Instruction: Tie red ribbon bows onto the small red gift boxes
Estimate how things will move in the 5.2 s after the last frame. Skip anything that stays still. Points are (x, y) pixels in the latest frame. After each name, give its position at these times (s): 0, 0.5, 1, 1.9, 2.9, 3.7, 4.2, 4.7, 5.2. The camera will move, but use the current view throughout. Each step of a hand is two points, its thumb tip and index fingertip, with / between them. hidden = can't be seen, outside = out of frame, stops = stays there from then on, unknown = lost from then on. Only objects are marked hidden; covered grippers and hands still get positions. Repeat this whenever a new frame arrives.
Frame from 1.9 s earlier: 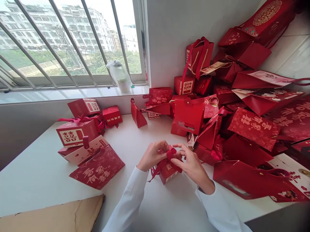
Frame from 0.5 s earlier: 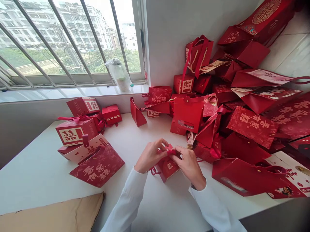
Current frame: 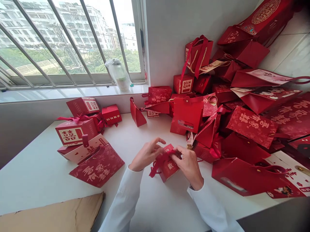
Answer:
left hand: (165, 149)/(167, 147) (168, 153)/(167, 144) (169, 153)/(167, 143) (158, 155)/(160, 149) (167, 157)/(164, 163) (166, 165)/(167, 166) (180, 173)/(182, 177) (173, 154)/(172, 156) (162, 152)/(161, 156)
right hand: (173, 153)/(172, 156) (173, 154)/(171, 157) (174, 153)/(170, 151) (183, 154)/(178, 156) (176, 152)/(173, 151) (178, 148)/(176, 146) (177, 151)/(175, 154) (176, 149)/(177, 156) (174, 150)/(175, 155)

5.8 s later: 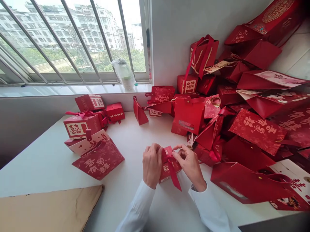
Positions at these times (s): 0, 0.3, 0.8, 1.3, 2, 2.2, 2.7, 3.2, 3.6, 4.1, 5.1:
small red gift box: (168, 166) (166, 165) (168, 166) (165, 167) (166, 167) (166, 167) (164, 168) stops
red satin ribbon: (169, 157) (168, 158) (171, 158) (167, 159) (166, 159) (166, 159) (163, 159) (163, 160) (163, 160) (163, 156) (166, 160)
left hand: (160, 148)/(162, 152) (157, 150)/(159, 154) (169, 154)/(168, 157) (159, 151)/(158, 151) (156, 152)/(158, 156) (156, 153)/(157, 157) (153, 161)/(152, 164) (158, 180)/(156, 184) (149, 159)/(152, 156) (161, 156)/(163, 154) (159, 150)/(161, 155)
right hand: (173, 151)/(173, 151) (174, 150)/(173, 148) (172, 149)/(172, 146) (170, 151)/(171, 147) (172, 153)/(170, 148) (171, 152)/(170, 147) (168, 156)/(167, 154) (168, 159)/(167, 159) (165, 152)/(164, 154) (166, 151)/(163, 152) (172, 157)/(174, 160)

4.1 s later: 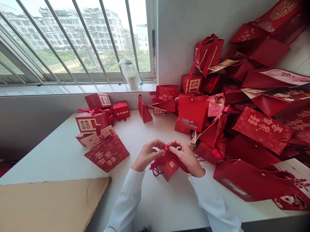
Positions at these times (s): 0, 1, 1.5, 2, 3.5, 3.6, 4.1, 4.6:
red satin ribbon: (167, 151) (170, 155) stops
left hand: (165, 151)/(167, 149) (163, 146)/(164, 150) (162, 147)/(164, 154) (163, 146)/(165, 154) (168, 153)/(170, 155) (168, 153)/(170, 156) (167, 154)/(170, 158) (170, 156)/(171, 158)
right hand: (170, 147)/(167, 148) (175, 153)/(177, 155) (176, 153)/(178, 157) (176, 155)/(179, 159) (172, 151)/(174, 154) (172, 149)/(175, 153) (172, 150)/(177, 152) (171, 149)/(171, 148)

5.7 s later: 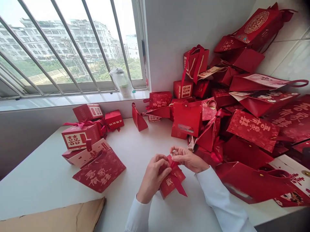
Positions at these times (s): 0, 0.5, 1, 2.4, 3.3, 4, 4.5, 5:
small red gift box: (171, 180) (170, 180) (167, 173) (165, 174) stops
red satin ribbon: (173, 165) (171, 163) (168, 158) (167, 165) (164, 166) stops
left hand: (170, 167)/(171, 171) (170, 167)/(171, 170) (165, 159)/(167, 162) (161, 157)/(161, 155) (150, 157)/(147, 154) (150, 177)/(151, 180) (149, 177)/(149, 184) (152, 184)/(156, 176)
right hand: (172, 158)/(171, 154) (170, 156)/(171, 153) (166, 150)/(167, 148) (170, 149)/(168, 149) (174, 154)/(173, 148) (176, 174)/(172, 177) (171, 184)/(165, 187) (169, 159)/(168, 160)

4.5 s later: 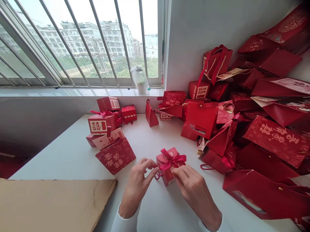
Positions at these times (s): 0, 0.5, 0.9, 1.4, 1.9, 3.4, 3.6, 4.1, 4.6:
left hand: (158, 166)/(158, 173) (160, 174)/(165, 167) (157, 167)/(161, 171) (156, 162)/(160, 164) (160, 162)/(158, 169) (178, 172)/(182, 173) (183, 175)/(189, 176) (175, 158)/(176, 159) (173, 158)/(174, 160)
right hand: (178, 177)/(172, 179) (178, 154)/(176, 155) (173, 158)/(173, 161) (174, 156)/(174, 160) (176, 160)/(174, 161) (180, 158)/(178, 160) (180, 157)/(178, 157) (184, 178)/(182, 169) (190, 177)/(179, 176)

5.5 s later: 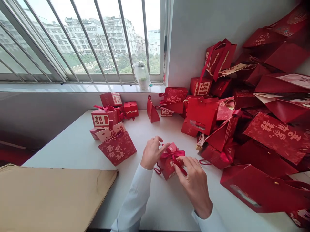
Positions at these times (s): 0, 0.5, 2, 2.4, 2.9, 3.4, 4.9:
left hand: (170, 142)/(165, 144) (166, 145)/(166, 143) (170, 146)/(170, 145) (167, 144)/(169, 143) (167, 143)/(167, 144) (165, 147)/(167, 142) (169, 148)/(168, 145)
right hand: (177, 164)/(177, 162) (180, 163)/(177, 162) (181, 167)/(186, 168) (180, 170)/(186, 169) (180, 169)/(185, 164) (188, 155)/(187, 153) (179, 151)/(185, 154)

